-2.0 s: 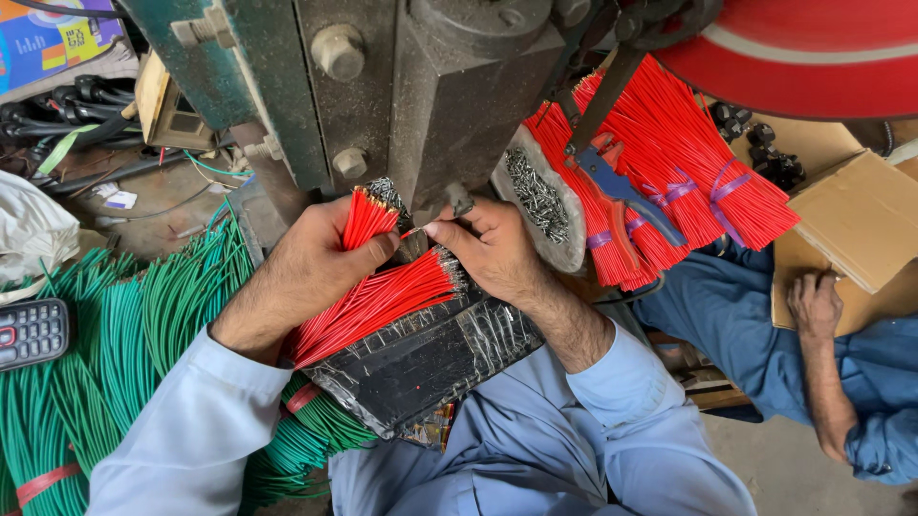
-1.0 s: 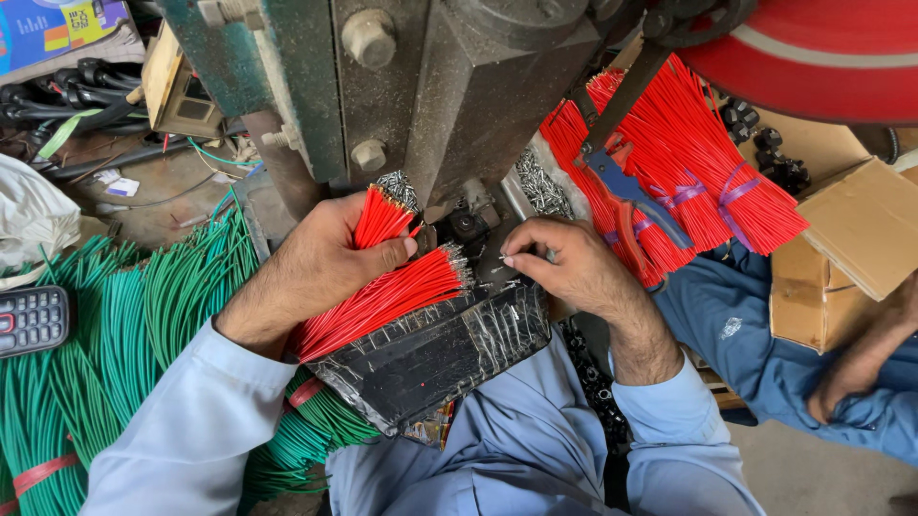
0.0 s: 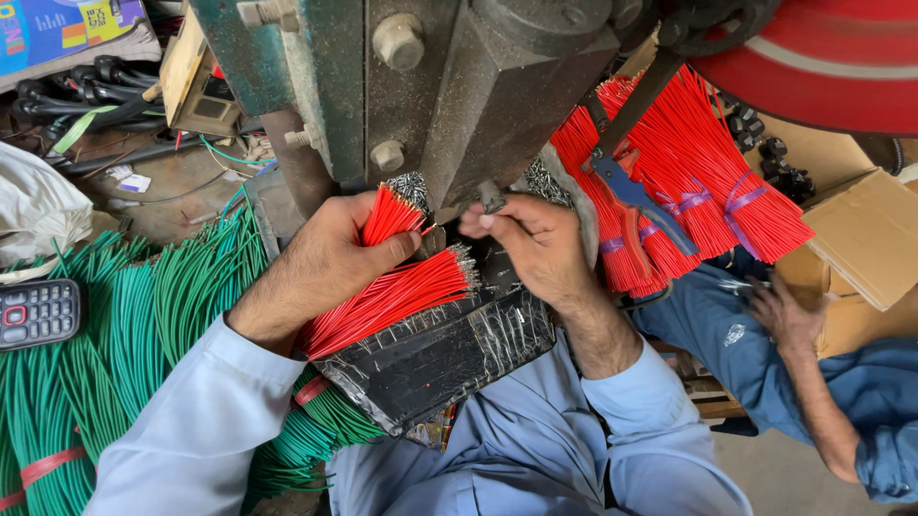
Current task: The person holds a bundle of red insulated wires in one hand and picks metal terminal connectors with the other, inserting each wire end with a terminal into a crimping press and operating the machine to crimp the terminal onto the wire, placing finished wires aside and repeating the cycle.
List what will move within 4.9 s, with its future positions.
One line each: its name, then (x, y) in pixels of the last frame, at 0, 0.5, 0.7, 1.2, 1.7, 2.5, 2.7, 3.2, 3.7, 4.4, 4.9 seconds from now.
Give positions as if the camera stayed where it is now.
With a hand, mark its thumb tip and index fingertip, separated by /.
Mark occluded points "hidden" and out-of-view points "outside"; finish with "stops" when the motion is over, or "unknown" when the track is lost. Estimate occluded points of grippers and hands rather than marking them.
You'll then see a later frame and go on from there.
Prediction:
small metal terminal: (472, 218) (436, 227) hidden hidden hidden hidden hidden hidden hidden hidden hidden
small metal terminal: hidden hidden hidden hidden (506, 234) (436, 226) hidden hidden hidden hidden hidden
small metal terminal: hidden hidden hidden hidden hidden hidden hidden hidden hidden (511, 258) (487, 230)
left hand: (416, 242)/(413, 237) (412, 239)/(412, 232) (411, 237)/(409, 233) (422, 254)/(421, 240) (421, 249)/(418, 243) (414, 237)/(416, 231) (410, 236)/(412, 232) (423, 259)/(419, 239) (422, 249)/(424, 237) stops
right hand: (487, 220)/(475, 210) (451, 229)/(452, 228) (456, 228)/(453, 227) (499, 255)/(489, 246) (517, 238)/(505, 229) (450, 229)/(453, 229) (451, 230)/(454, 231) (517, 232)/(509, 224) (515, 251)/(516, 240) (516, 266)/(509, 250) (503, 232)/(495, 226)

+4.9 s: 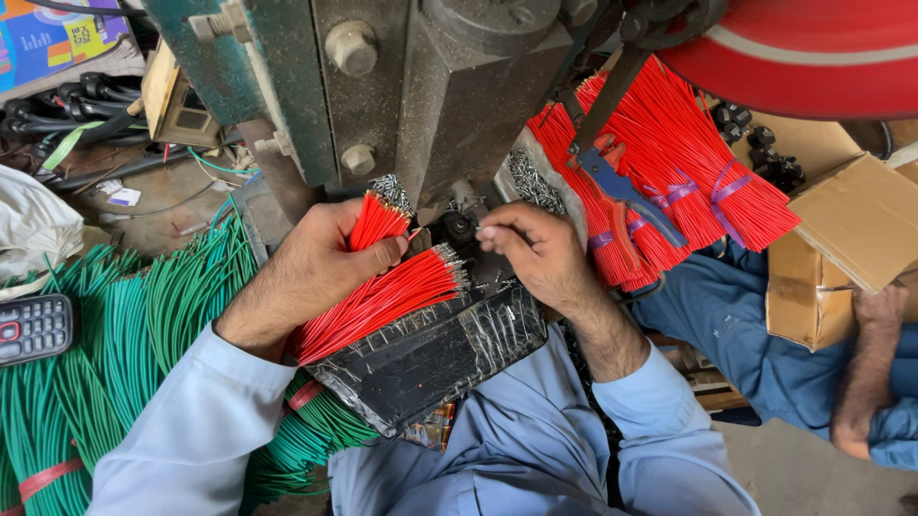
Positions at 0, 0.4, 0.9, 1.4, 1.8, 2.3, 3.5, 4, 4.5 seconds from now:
small metal terminal: (475, 229) (429, 225) (423, 226) (422, 226) (427, 234) (434, 244) hidden hidden hidden
small metal terminal: hidden hidden hidden hidden hidden hidden (500, 252) (493, 244) (431, 227)
left hand: (404, 246)/(403, 246) (399, 240)/(400, 233) (398, 236)/(403, 230) (400, 239)/(408, 226) (398, 239)/(403, 234) (408, 251)/(408, 239) (408, 247)/(406, 239) (405, 243)/(407, 237) (399, 239)/(402, 230)
right hand: (490, 231)/(483, 225) (442, 221)/(443, 226) (440, 226)/(439, 225) (436, 231)/(433, 228) (435, 234)/(434, 229) (450, 249)/(444, 238) (503, 249)/(503, 244) (502, 244)/(497, 236) (453, 225)/(447, 221)

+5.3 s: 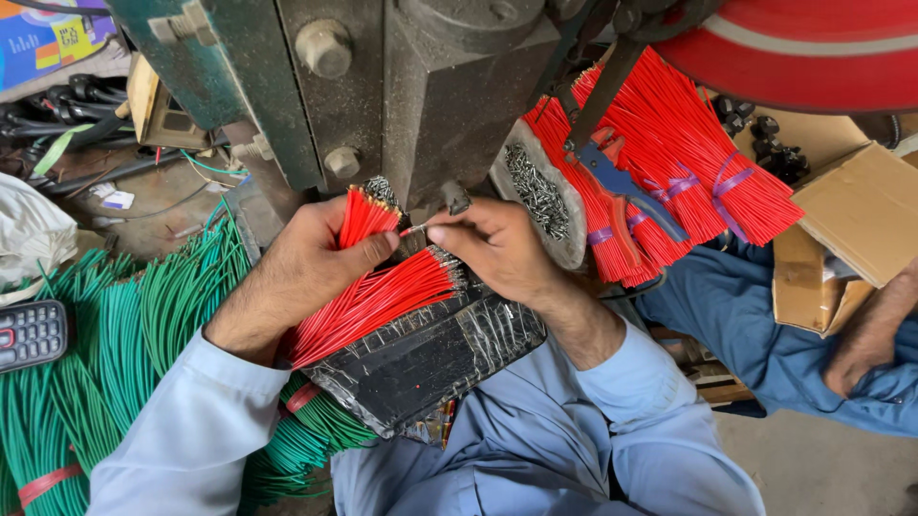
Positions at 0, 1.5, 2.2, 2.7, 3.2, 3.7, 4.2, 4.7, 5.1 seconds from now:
small metal terminal: hidden hidden hidden (492, 271) (484, 245) (429, 224) (419, 227) hidden hidden
right hand: (438, 235)/(432, 227) (438, 223)/(439, 223) (437, 232)/(431, 223) (499, 275)/(499, 266) (493, 250)/(481, 236) (440, 224)/(441, 223) (437, 233)/(433, 227) (481, 278)/(481, 270) (467, 220)/(461, 218)

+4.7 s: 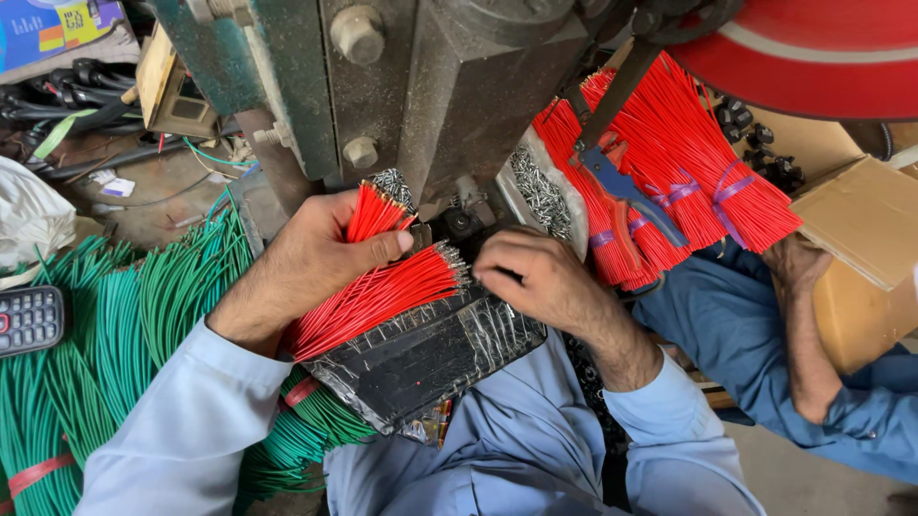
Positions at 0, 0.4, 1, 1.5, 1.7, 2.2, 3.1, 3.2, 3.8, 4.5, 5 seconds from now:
small metal terminal: hidden hidden hidden hidden hidden (437, 221) (424, 224) (442, 243) hidden hidden hidden
small metal terminal: hidden hidden hidden hidden hidden hidden hidden hidden hidden (486, 272) (431, 222)
right hand: (483, 276)/(482, 268) (471, 218)/(464, 215) (441, 223)/(435, 217) (505, 292)/(498, 280) (516, 320)/(516, 307) (454, 226)/(445, 216) (443, 236)/(437, 226) (466, 243)/(458, 235) (547, 192)/(539, 186) (495, 274)/(491, 269) (450, 220)/(446, 213)

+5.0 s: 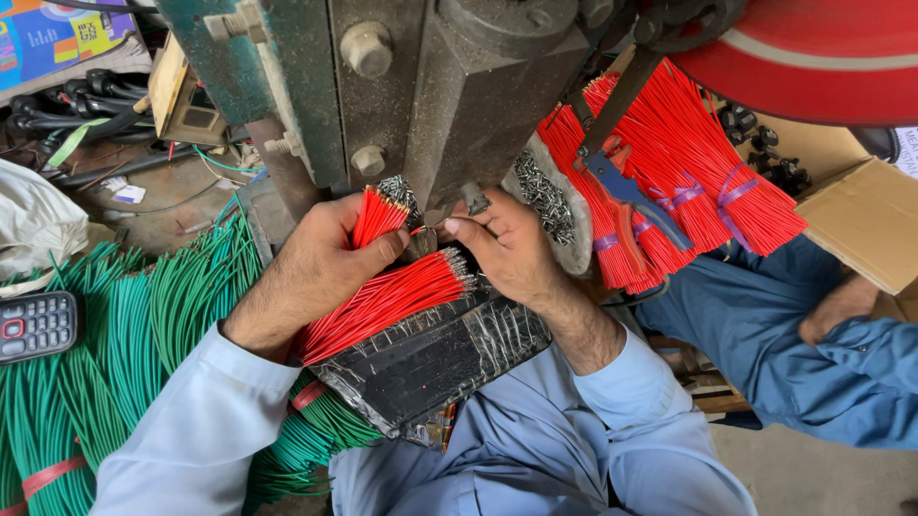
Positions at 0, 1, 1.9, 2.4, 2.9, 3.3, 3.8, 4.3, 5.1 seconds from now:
small metal terminal: hidden (480, 270) (439, 227) (434, 227) (431, 231) (448, 245) hidden hidden hidden
small metal terminal: hidden hidden hidden hidden hidden hidden (491, 270) (490, 250) (498, 246)
left hand: (401, 239)/(402, 229) (411, 239)/(412, 242) (407, 243)/(409, 242) (405, 240)/(407, 235) (408, 239)/(410, 239) (418, 256)/(416, 245) (414, 248)/(412, 238) (410, 243)/(410, 236) (409, 244)/(407, 243)
right hand: (455, 224)/(451, 217) (491, 271)/(482, 259) (468, 225)/(456, 222) (451, 228)/(448, 223) (443, 231)/(445, 227) (475, 250)/(465, 243) (500, 272)/(498, 265) (497, 252)/(487, 238) (506, 247)/(501, 241)

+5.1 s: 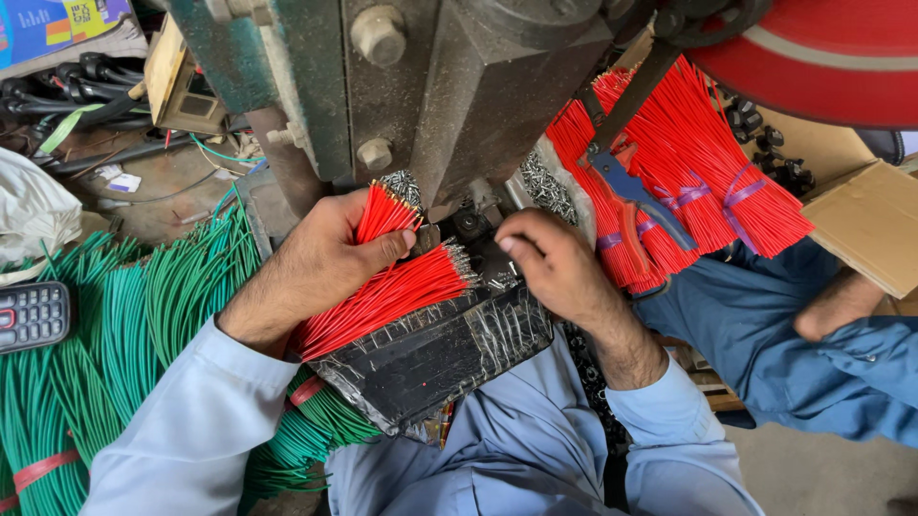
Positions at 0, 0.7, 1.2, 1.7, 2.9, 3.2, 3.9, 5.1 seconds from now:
small metal terminal: (501, 242) (431, 224) (447, 242) hidden hidden hidden hidden hidden
small metal terminal: hidden hidden hidden (483, 242) (438, 224) hidden hidden hidden
small metal terminal: hidden hidden hidden hidden hidden (500, 243) (468, 210) hidden
right hand: (509, 244)/(504, 238) (447, 224)/(451, 230) (470, 250)/(460, 240) (492, 239)/(487, 233) (448, 227)/(446, 224) (507, 248)/(498, 237) (481, 221)/(473, 220) (502, 273)/(493, 258)

